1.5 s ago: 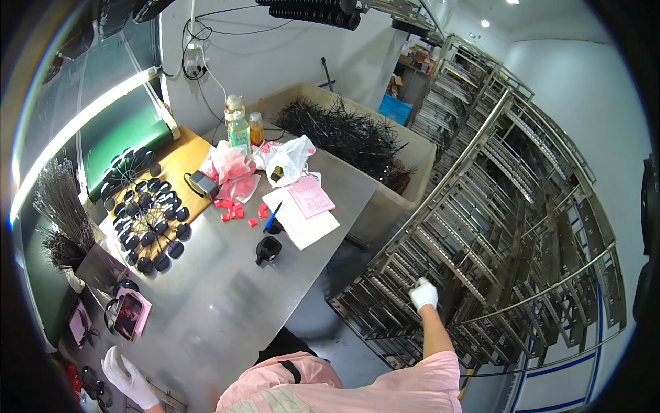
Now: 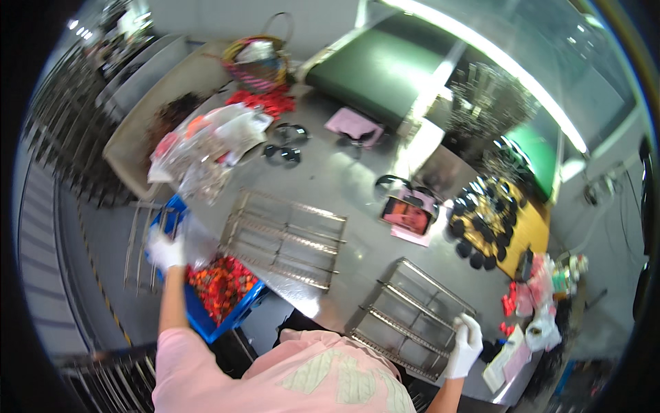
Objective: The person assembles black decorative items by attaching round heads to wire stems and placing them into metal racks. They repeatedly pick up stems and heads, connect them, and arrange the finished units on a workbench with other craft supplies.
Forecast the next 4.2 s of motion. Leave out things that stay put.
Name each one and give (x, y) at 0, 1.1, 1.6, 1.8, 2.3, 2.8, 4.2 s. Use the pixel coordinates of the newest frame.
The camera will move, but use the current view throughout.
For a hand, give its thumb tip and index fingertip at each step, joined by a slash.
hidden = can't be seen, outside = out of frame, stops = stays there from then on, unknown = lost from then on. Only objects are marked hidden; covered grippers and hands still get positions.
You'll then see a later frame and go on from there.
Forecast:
slotted metal rack: (150, 246) (465, 360) hidden hidden hidden hidden hidden
left hand: (180, 237)/(159, 227) (418, 383)/(457, 368) outside (450, 376)/(465, 377) (191, 188)/(184, 183) (172, 257)/(152, 235) (463, 397)/(487, 410)
right hand: (463, 324)/(460, 317) (442, 385)/(479, 363) unknown

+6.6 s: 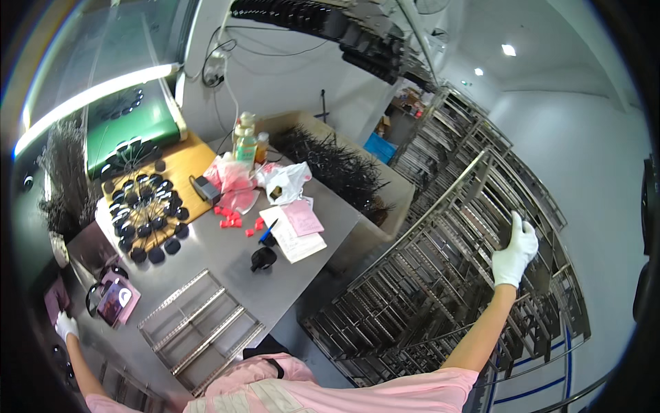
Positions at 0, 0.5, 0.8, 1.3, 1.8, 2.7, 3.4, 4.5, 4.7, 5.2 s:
slotted metal rack: (476, 212) (497, 204) hidden hidden hidden hidden hidden hidden hidden hidden
black shield lens on wire clip: (62, 308) (60, 302) (50, 292) (122, 408) hidden hidden hidden outside stops
black shield lens: hidden hidden hidden (121, 374) (116, 402) (99, 405) hidden hidden hidden hidden
left hand: (70, 320)/(63, 312) (66, 312)/(61, 307) (62, 314)/(56, 303) outside outside unknown
right hand: (510, 247)/(518, 211) (524, 232)/(527, 197) (418, 215)/(420, 199) (118, 381)/(120, 392) (107, 399)/(95, 397) (101, 409)/(104, 407) (96, 403)/(91, 400) outside/(118, 409) outside (100, 383)/(108, 405)

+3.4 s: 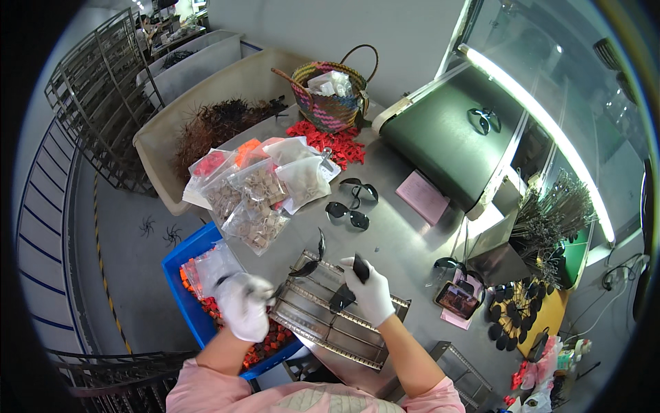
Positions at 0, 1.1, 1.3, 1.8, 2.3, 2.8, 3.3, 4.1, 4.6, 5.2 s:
black shield lens on wire clip: (235, 281) (324, 273) stops
black shield lens on wire clip: (353, 203) (351, 203) (358, 192) (361, 304) (261, 280) (258, 286) (309, 307) (338, 289) (347, 274) (347, 274)
black shield lens: hidden hidden hidden (383, 339) (362, 307) (325, 287) (336, 274) stops
spoked wire holders for round black lenses: (526, 291) (526, 291) (526, 291) (526, 291) (526, 291) (526, 291) (526, 291) (526, 291) (526, 291) (546, 282)
left hand: (253, 281)/(261, 286) (355, 193)/(351, 192) (356, 183)/(352, 183) (341, 315)/(341, 306) (270, 296)/(281, 308) (276, 309)/(281, 317) (280, 302)/(285, 310) (342, 367)/(342, 353) (366, 354)/(369, 344) (437, 396)/(448, 388)
right hand: (342, 275)/(340, 263) (329, 309)/(336, 296) (340, 347)/(338, 325) (405, 329)/(364, 319) (359, 301)/(358, 292) (323, 286)/(338, 294) (349, 318)/(339, 304) (333, 288)/(344, 298) (460, 334)/(462, 323) (525, 302)/(532, 294)

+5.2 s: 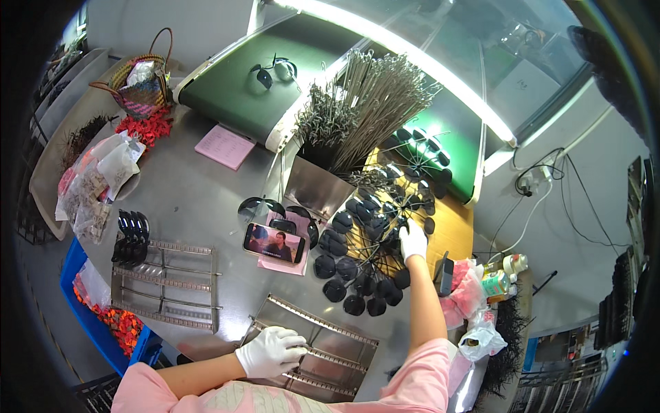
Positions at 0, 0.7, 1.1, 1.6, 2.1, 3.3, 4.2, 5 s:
spoked wire holders for round black lenses: (400, 196) (409, 181) (412, 176) (432, 189) (397, 353) (391, 384) (445, 393) (412, 379)
left hand: (298, 363)/(305, 352) (296, 371)/(305, 355) (296, 372)/(307, 360) (298, 368)/(308, 354) (300, 364)/(310, 351) (373, 391)/(403, 337) (402, 371)/(418, 376) (379, 354)/(411, 359)
right hand: (399, 230)/(409, 220) (421, 199)/(428, 192) (426, 192)/(430, 187) (444, 218)/(456, 209) (403, 372)/(431, 354) (365, 367)/(357, 357) (332, 388)/(329, 383) (310, 368)/(331, 352)

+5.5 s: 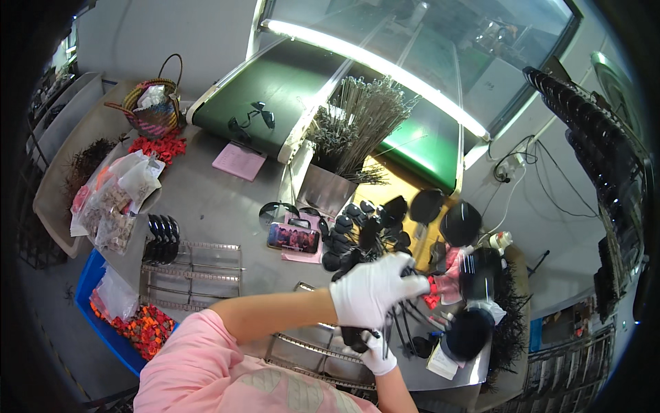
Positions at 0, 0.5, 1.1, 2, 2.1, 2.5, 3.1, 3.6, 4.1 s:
spoked wire holders for round black lenses: (418, 279) (420, 304) (407, 284) (399, 290) (386, 283) (392, 295) (416, 323) (417, 287) (400, 289)
stack of round black lenses: hidden hidden hidden hidden hidden hidden (371, 357) (364, 343) (366, 344)
left hand: (395, 313)/(421, 289) (396, 340)/(427, 305) (393, 322)/(406, 285) (402, 328)/(405, 294) (395, 314)/(392, 284) (403, 319)/(402, 296) (411, 328)/(449, 343) (402, 299)/(450, 287) (392, 313)/(427, 268)
right hand: (354, 334)/(358, 319) (357, 325)/(360, 307) (360, 320)/(368, 295) (386, 294)/(383, 286) (376, 303)/(373, 294) (372, 311)/(378, 288) (373, 358)/(353, 346) (369, 350)/(363, 332) (351, 351)/(356, 333)

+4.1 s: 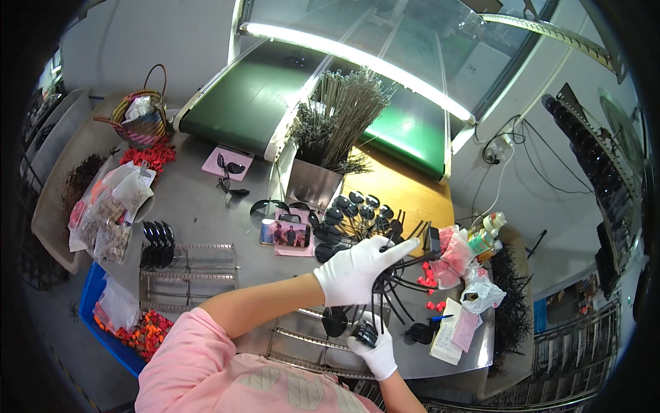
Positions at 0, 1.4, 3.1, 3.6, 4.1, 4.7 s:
spoked wire holders for round black lenses: (390, 274) (467, 179) hidden hidden hidden hidden
stack of round black lenses: (363, 332) (356, 322) (310, 334) (314, 339) (312, 338) (356, 316)
left hand: (384, 298)/(415, 250) (446, 224)/(445, 186) (310, 338)/(312, 337) (307, 337)/(309, 331) (304, 334)/(305, 330) (341, 347)/(340, 334)
right hand: (349, 341)/(353, 322) (347, 334)/(362, 307) (306, 283)/(313, 264) (312, 299)/(309, 280) (342, 316)/(347, 285) (349, 330)/(356, 300)

